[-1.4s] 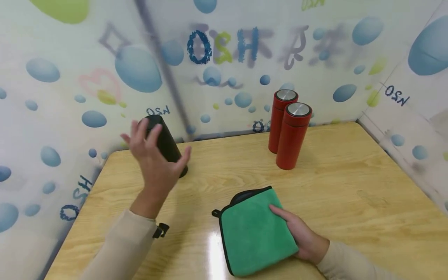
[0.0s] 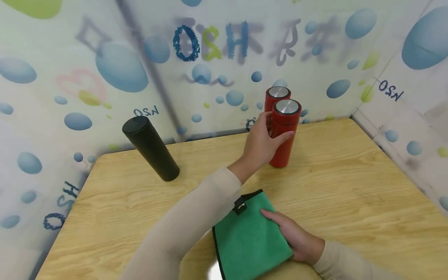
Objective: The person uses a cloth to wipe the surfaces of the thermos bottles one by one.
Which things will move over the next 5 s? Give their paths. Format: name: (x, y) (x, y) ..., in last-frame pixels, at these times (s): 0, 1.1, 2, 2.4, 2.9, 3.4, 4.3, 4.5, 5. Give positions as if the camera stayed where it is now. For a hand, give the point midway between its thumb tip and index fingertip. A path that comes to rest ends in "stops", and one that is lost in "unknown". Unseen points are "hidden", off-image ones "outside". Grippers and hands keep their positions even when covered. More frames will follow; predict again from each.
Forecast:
green cloth with black trim: (251, 237) (261, 203) (253, 178) (253, 179) (249, 184) stops
red thermos with silver lid: (283, 135) (203, 175) (225, 184) (226, 185) (223, 188) stops
left hand: (280, 122) (198, 163) (220, 176) stops
right hand: (250, 212) (268, 182) (239, 178) (232, 184) (227, 192) (238, 187) (237, 188) (234, 189) (239, 186)

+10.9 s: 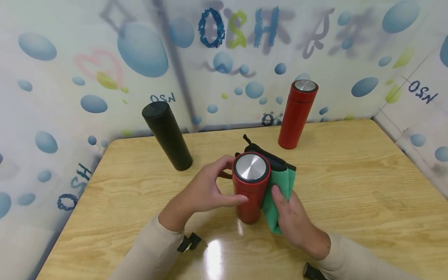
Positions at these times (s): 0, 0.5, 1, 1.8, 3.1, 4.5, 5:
green cloth with black trim: (279, 183) (280, 185) (279, 185) (282, 182) (278, 185) (262, 181) (262, 183)
red thermos with silver lid: (250, 188) (249, 187) (249, 188) (250, 189) (248, 190) (219, 193) (220, 194)
left hand: (243, 180) (251, 182) (251, 181) (250, 184) (253, 185) (234, 183) (235, 186)
right hand: (264, 181) (262, 187) (262, 184) (265, 182) (259, 187) (252, 181) (252, 182)

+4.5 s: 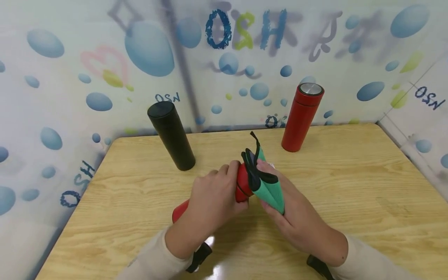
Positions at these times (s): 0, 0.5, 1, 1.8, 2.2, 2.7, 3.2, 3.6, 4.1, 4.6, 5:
green cloth with black trim: (267, 184) (267, 185) (270, 182) (270, 187) (271, 190) (275, 188) (271, 194) (264, 204) (266, 203) (273, 213) (277, 221)
red thermos with silver lid: (223, 194) (223, 195) (228, 195) (228, 197) (228, 198) (231, 199) (233, 186) (217, 185) (204, 180) (155, 171) (151, 164)
left hand: (238, 185) (239, 188) (241, 188) (242, 191) (241, 192) (245, 194) (242, 178) (219, 173) (201, 164) (148, 150) (144, 142)
right hand: (256, 183) (257, 185) (259, 182) (259, 187) (259, 190) (264, 184) (266, 177) (261, 180) (265, 179) (278, 190) (282, 197)

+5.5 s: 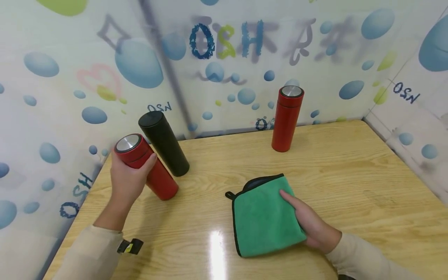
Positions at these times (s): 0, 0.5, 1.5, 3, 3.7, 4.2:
green cloth with black trim: (267, 217) (267, 217) (268, 218) (269, 218) (272, 212) (284, 184)
red thermos with silver lid: (286, 119) (286, 119) (286, 119) (284, 120) (246, 132) (229, 168)
left hand: (139, 147) (129, 149) (252, 130) (281, 107) (240, 120) (223, 154)
right hand: (272, 193) (272, 192) (271, 195) (272, 194) (278, 190) (290, 170)

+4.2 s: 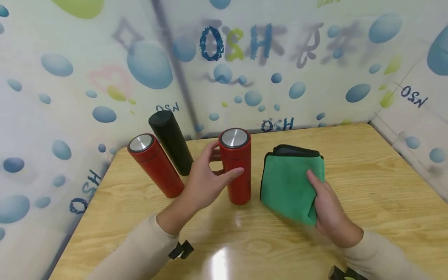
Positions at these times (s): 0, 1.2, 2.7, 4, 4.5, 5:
green cloth with black trim: (291, 184) (272, 180) (272, 182) (272, 183) (270, 185) (274, 181)
red thermos with silver lid: (237, 167) (244, 179) stops
left hand: (231, 153) (243, 170) stops
right hand: (297, 170) (252, 186) (261, 179) (259, 181) (259, 178) (263, 180)

